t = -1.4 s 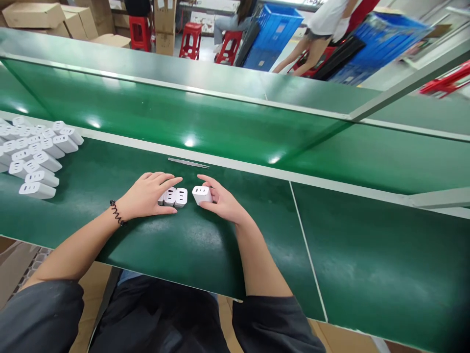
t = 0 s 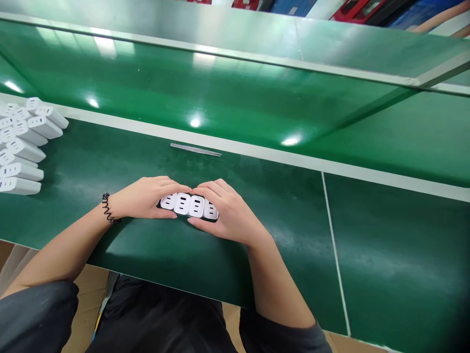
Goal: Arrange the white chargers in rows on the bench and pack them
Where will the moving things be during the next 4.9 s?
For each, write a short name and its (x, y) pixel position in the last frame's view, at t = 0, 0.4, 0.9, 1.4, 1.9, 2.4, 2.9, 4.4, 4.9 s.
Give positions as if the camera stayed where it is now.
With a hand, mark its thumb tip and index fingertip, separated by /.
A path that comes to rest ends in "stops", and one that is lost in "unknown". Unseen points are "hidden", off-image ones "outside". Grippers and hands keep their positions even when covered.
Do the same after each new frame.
white charger: hidden (156, 197) (155, 195) (154, 196) (153, 195) (166, 207) (154, 188) stops
white charger: (168, 201) (168, 199) (168, 197) (168, 197) (168, 197) (180, 209) stops
white charger: (182, 203) (182, 203) (183, 189) (182, 186) (182, 175) (182, 175) (182, 175) (115, 148) (54, 144)
white charger: (196, 206) (197, 196) (200, 193) (197, 195) (197, 176) (197, 176) (197, 176) (122, 143) (66, 137)
white charger: (211, 210) (211, 206) (210, 203) (210, 203) (210, 203) (195, 211) stops
left hand: (176, 215)/(189, 193) (165, 215)/(181, 183) (162, 214)/(178, 180) (158, 215)/(170, 186) (160, 216)/(174, 186) (174, 221)/(181, 202) (178, 191)/(168, 183) (125, 147)/(121, 137) (104, 143)/(99, 132)
right hand: (190, 218)/(191, 197) (195, 206)/(191, 184) (190, 200)/(189, 180) (192, 204)/(183, 196) (204, 211)/(211, 173) (190, 222)/(189, 205) (202, 186)/(209, 165) (192, 191)/(186, 176) (183, 233)/(175, 197)

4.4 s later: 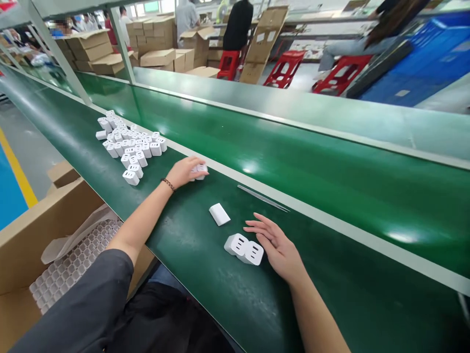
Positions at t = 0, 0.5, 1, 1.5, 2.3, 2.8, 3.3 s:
white charger: (219, 214) (219, 214) (228, 224) (230, 223) (240, 206) (249, 222) (247, 238)
white charger: (236, 245) (236, 242) (238, 236) (238, 232) (227, 214) (236, 230) hidden
white charger: (197, 172) (160, 156) stops
white charger: (203, 170) (169, 154) stops
white charger: (253, 253) (252, 251) (253, 249) (251, 245) (221, 223) (227, 241) hidden
left hand: (206, 173)/(205, 165) (203, 167)/(195, 158) (234, 237)/(240, 223) (231, 242)/(254, 209) (238, 191)/(244, 208) (242, 202)/(251, 228) (173, 213)/(184, 210)
right hand: (258, 230)/(253, 215) (244, 263)/(242, 228) (237, 249)/(240, 232) (235, 250)/(244, 220) (260, 244)/(267, 221) (243, 242)/(250, 231) (255, 244)/(248, 227)

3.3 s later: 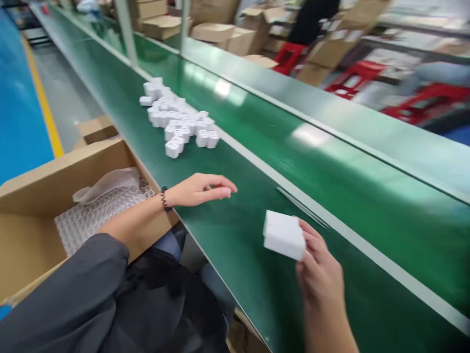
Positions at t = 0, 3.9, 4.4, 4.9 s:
right hand: (293, 243)/(286, 226) outside outside outside

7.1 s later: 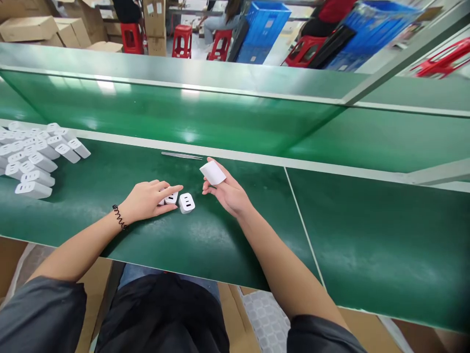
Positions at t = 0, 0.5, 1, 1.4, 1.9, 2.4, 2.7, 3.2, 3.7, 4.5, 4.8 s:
white charger: (171, 197) (172, 201) (173, 203) (171, 204) (171, 204) (171, 203) (173, 205) (173, 206) (173, 206) (173, 206) (172, 216)
white charger: (187, 203) (187, 203) (185, 204) (184, 205) (184, 206) (184, 207) (185, 208) (185, 207) (185, 207) (183, 210) (182, 223)
white charger: (213, 174) (208, 179) (199, 204) (197, 204) (196, 206) (197, 207) (198, 208) (198, 207) (198, 207) (196, 212) (196, 224)
left hand: (176, 206)/(180, 189) (176, 212)/(172, 194) (178, 214)/(174, 197) (177, 214)/(174, 197) (178, 215)/(176, 195) (173, 219)/(176, 189) (169, 216)/(171, 196) (151, 218)/(166, 188) (146, 204)/(160, 188) (159, 220)/(165, 181) (164, 219)/(169, 180)
right hand: (209, 180)/(205, 160) (213, 189)/(205, 166) (203, 213)/(188, 196) (201, 214)/(187, 197) (196, 218)/(188, 200) (189, 225)/(182, 196) (186, 222)/(182, 201) (199, 224)/(184, 196) (198, 224)/(183, 198) (201, 214)/(183, 199) (201, 228)/(182, 206)

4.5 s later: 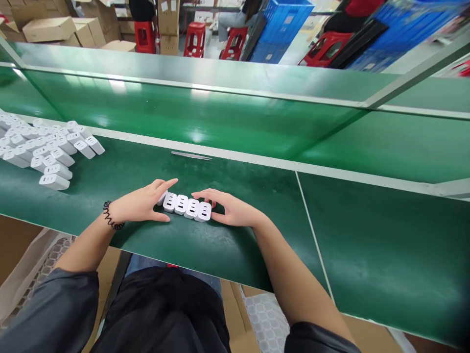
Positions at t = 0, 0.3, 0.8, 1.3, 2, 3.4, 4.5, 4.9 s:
white charger: (160, 199) (167, 199) (179, 191) (190, 184) (205, 191) (222, 201) (214, 218) (209, 220)
white charger: (170, 202) (171, 206) (183, 199) (193, 192) (197, 198) (210, 195) (201, 214) (196, 216)
white charger: (181, 204) (181, 213) (186, 222) (186, 222) (186, 222) (196, 188) (203, 193) (199, 194)
white charger: (192, 208) (191, 220) (190, 235) (190, 235) (181, 228) (186, 187) (194, 190) (189, 192)
white charger: (204, 211) (204, 222) (190, 235) (186, 226) (171, 222) (176, 194) (168, 199) (162, 200)
left hand: (168, 216)/(176, 179) (173, 215)/(179, 179) (179, 212)/(186, 169) (182, 231)/(176, 186) (181, 230)/(172, 197) (186, 207)/(193, 176) (177, 212)/(190, 198) (171, 213)/(186, 199)
right hand: (209, 213)/(192, 197) (208, 226)/(190, 204) (200, 235)/(198, 197) (191, 181)/(184, 175) (198, 225)/(201, 222) (221, 213)/(211, 188) (204, 229)/(198, 204) (197, 228)/(193, 205)

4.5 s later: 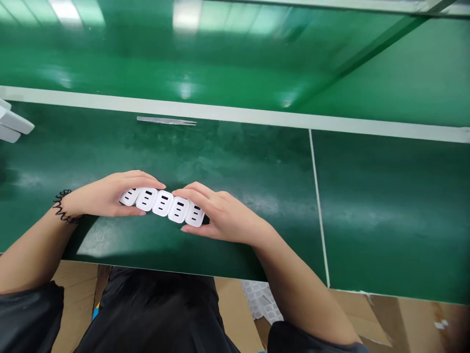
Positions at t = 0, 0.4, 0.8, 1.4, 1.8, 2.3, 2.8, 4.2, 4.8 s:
white charger: (195, 214) (188, 218) (188, 217) (188, 216) (184, 219) (186, 216) (189, 210) (192, 205) (193, 206)
white charger: (178, 209) (172, 213) (172, 213) (172, 213) (171, 214) (171, 213) (175, 207) stops
white charger: (163, 203) (157, 204) (156, 204) (132, 214) (115, 219) (116, 218) (123, 209) (152, 219) (156, 214)
white charger: (146, 199) (141, 200) (140, 200) (117, 209) (105, 212) (112, 211) (120, 207) hidden hidden
left hand: (145, 212)/(162, 189) (136, 215)/(157, 191) (137, 217)/(157, 191) (136, 218)/(157, 191) (123, 212)/(149, 185) (131, 216)/(153, 191) (136, 217)/(154, 192) (179, 218)/(176, 189) (177, 218)/(176, 189)
right hand: (184, 226)/(174, 195) (174, 228)/(167, 197) (172, 233)/(168, 195) (170, 227)/(169, 199) (172, 222)/(167, 200) (173, 219)/(168, 200) (179, 212)/(170, 193) (183, 216)/(179, 195) (186, 211)/(181, 196)

